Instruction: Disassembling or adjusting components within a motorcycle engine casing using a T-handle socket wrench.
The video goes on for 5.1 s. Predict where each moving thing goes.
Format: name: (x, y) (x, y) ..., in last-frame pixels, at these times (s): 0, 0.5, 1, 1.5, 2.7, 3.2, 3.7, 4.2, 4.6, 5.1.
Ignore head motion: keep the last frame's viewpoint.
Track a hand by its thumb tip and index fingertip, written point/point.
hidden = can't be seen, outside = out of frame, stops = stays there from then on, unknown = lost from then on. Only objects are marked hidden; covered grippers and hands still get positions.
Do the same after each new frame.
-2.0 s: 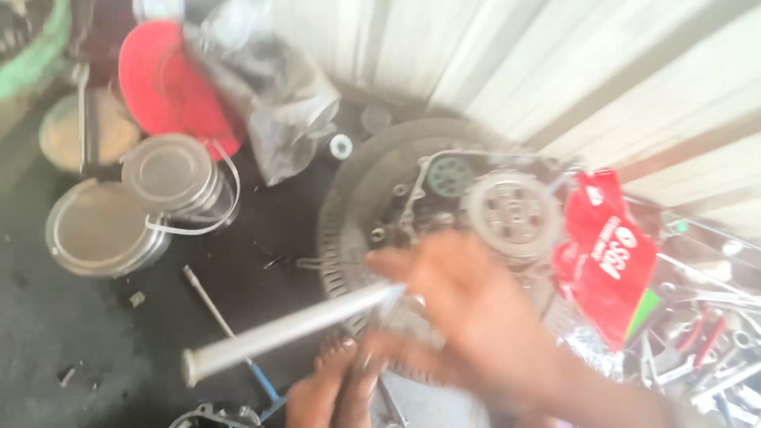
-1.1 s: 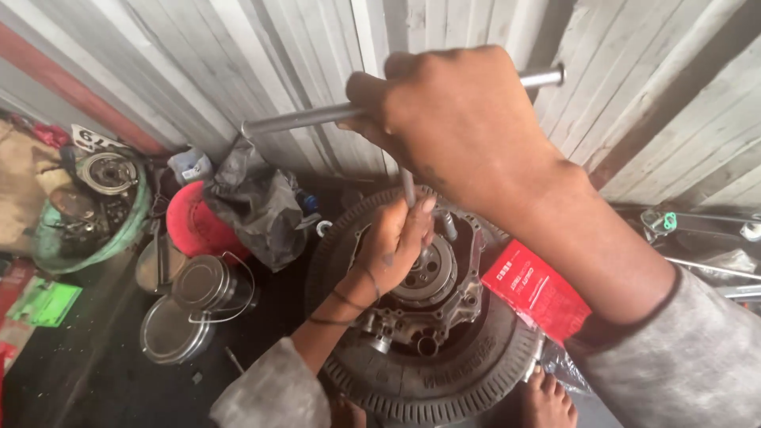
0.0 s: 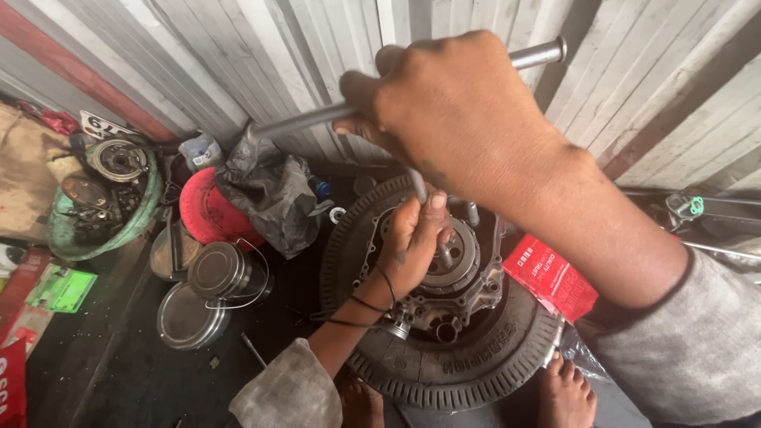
metal T-handle socket wrench: (414, 166) (432, 162) (451, 112) (438, 156) (384, 181) (384, 177) (439, 160) (479, 129) (440, 169) (393, 217)
left hand: (437, 194)/(443, 214) (397, 170)/(396, 117) (466, 116)/(450, 153) (509, 93)/(462, 72) (395, 172)/(382, 156) (384, 159)/(395, 112) (464, 153)/(437, 125) (486, 95)/(446, 110) (424, 158)/(402, 150) (412, 194)/(407, 178)
right hand: (353, 124)/(382, 96) (374, 153)/(425, 103) (400, 85)/(431, 64) (430, 80)/(415, 79) (321, 112)/(358, 116) (388, 126)/(388, 79) (457, 239)/(465, 206) (491, 93)/(505, 106) (428, 94)/(507, 16) (373, 240)/(317, 199)

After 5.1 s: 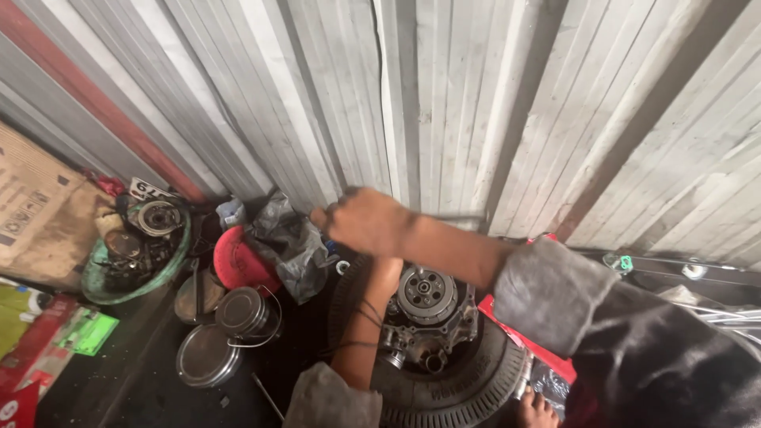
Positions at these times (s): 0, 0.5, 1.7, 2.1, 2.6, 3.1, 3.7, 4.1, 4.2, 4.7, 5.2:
metal T-handle socket wrench: (386, 238) (428, 199) (417, 204) (399, 202) (414, 201) (413, 204) (408, 203) (409, 209) (403, 196) (412, 196) (412, 188)
left hand: (402, 225)/(399, 214) (424, 211)/(444, 238) (423, 211)/(426, 201) (413, 207)/(418, 208) (422, 218)/(421, 219) (416, 219)/(421, 212) (422, 213)/(420, 207) (429, 215)/(422, 207) (423, 208)/(415, 201) (421, 211)/(423, 209) (434, 199)/(428, 202)
right hand: (371, 244)/(332, 214) (417, 179)/(408, 170) (415, 163)/(424, 122) (410, 188)/(424, 147) (422, 161)/(406, 178) (411, 174)/(389, 184) (382, 203)/(395, 137) (405, 168)/(391, 176) (407, 174)/(400, 157) (441, 134)/(403, 151) (405, 175)/(416, 151)

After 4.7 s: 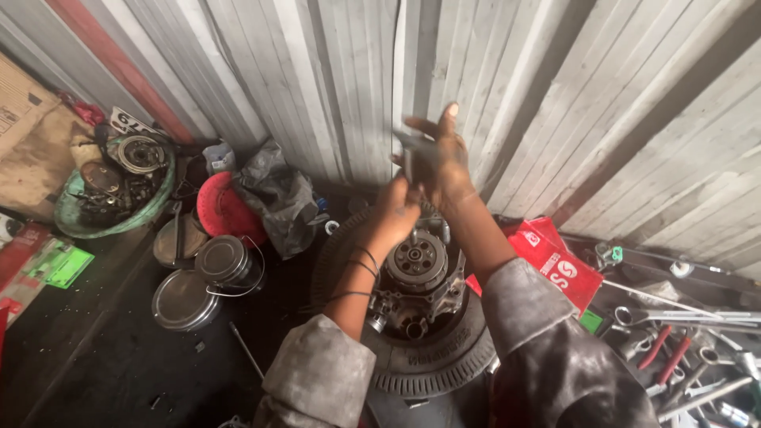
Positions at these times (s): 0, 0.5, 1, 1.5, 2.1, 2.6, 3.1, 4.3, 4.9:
metal T-handle socket wrench: (410, 172) (411, 164) (403, 184) (418, 184) (412, 176) (411, 163) (407, 185) (415, 188) (394, 143)
left hand: (418, 189)/(420, 186) (433, 178)/(426, 180) (420, 183)/(414, 174) (431, 200)/(427, 199) (428, 197)/(421, 196) (430, 193)/(414, 184) (420, 198)/(418, 197) (430, 177)/(419, 166) (426, 179)/(413, 164)
right hand: (449, 106)/(405, 121) (406, 149)/(421, 123) (403, 149)/(416, 111) (420, 140)/(406, 140) (393, 146)/(444, 124) (421, 138)/(429, 115) (398, 121)/(387, 142) (412, 154)/(423, 162) (392, 137)/(427, 101)

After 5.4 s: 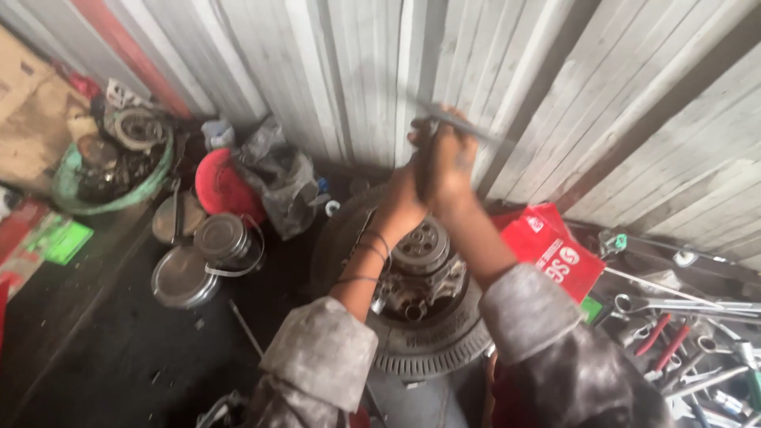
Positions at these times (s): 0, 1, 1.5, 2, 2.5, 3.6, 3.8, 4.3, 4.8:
metal T-handle socket wrench: (430, 152) (424, 157) (407, 141) (419, 148) (428, 145) (420, 133) (421, 144) (416, 133) (422, 123)
left hand: (444, 173)/(435, 158) (427, 175)/(421, 156) (435, 162)/(418, 153) (437, 177)/(429, 164) (437, 161)/(432, 146) (428, 158)/(420, 153) (422, 163)/(416, 160) (424, 154)/(424, 149) (430, 152)/(429, 153)
right hand: (442, 104)/(428, 110) (441, 84)/(405, 124) (411, 136)/(436, 93) (388, 120)/(440, 70) (456, 102)/(438, 110) (394, 120)/(470, 80) (405, 99)/(438, 64) (428, 102)/(411, 111) (404, 115)/(433, 86)

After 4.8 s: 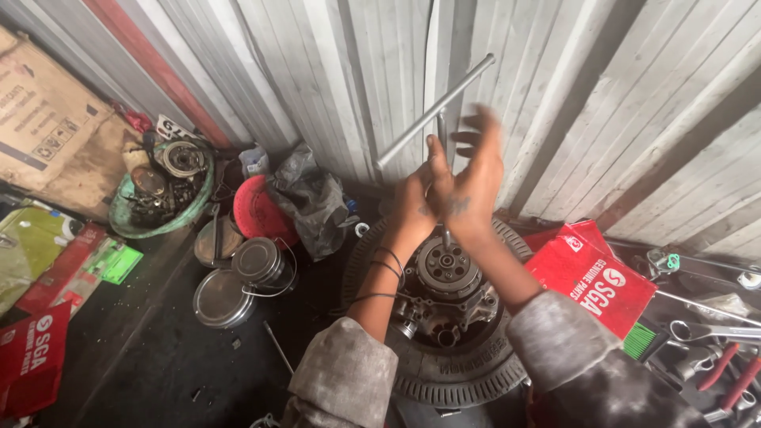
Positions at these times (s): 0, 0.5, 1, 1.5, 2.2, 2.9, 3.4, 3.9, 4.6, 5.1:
metal T-handle socket wrench: (442, 149) (435, 160) (428, 152) (435, 153) (448, 177) (448, 184) (461, 187) (459, 197) (454, 176) (453, 170)
left hand: (451, 176)/(450, 176) (440, 190)/(448, 180) (437, 181)/(444, 178) (452, 180)/(449, 172) (461, 203)/(455, 189) (452, 201)/(452, 195) (449, 169)/(456, 149) (451, 219)/(442, 223) (417, 168)/(414, 155) (465, 191)/(460, 169)
right hand: (423, 142)/(452, 113) (503, 104)/(436, 112) (463, 130)/(443, 126) (421, 161)/(425, 140) (440, 144)/(446, 140) (494, 142)/(435, 170) (516, 155)/(512, 139) (425, 118)/(422, 122) (431, 134)/(449, 132) (413, 129)/(446, 137)

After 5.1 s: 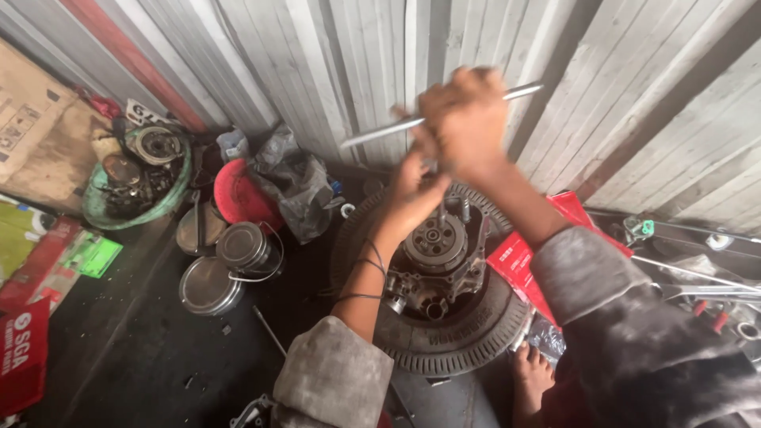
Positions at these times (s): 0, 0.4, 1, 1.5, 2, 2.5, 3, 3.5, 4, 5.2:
metal T-handle socket wrench: (440, 155) (446, 146) (439, 145) (429, 164) (410, 159) (418, 163) (450, 164) (451, 156) (454, 163) (453, 150)
left hand: (453, 176)/(447, 154) (388, 129)/(333, 91) (436, 162)/(430, 166) (387, 133)/(390, 149) (389, 113)/(378, 91) (393, 176)/(384, 180) (438, 167)/(429, 151) (458, 139)/(441, 94) (507, 93)/(471, 110) (421, 187)/(400, 150)
right hand: (399, 114)/(432, 122) (429, 150)/(442, 83) (412, 88)/(432, 86) (401, 129)/(423, 138) (422, 154)/(433, 161) (396, 113)/(419, 119) (433, 121)/(434, 85) (440, 162)/(447, 116) (429, 162)/(436, 144) (430, 101)/(437, 77)

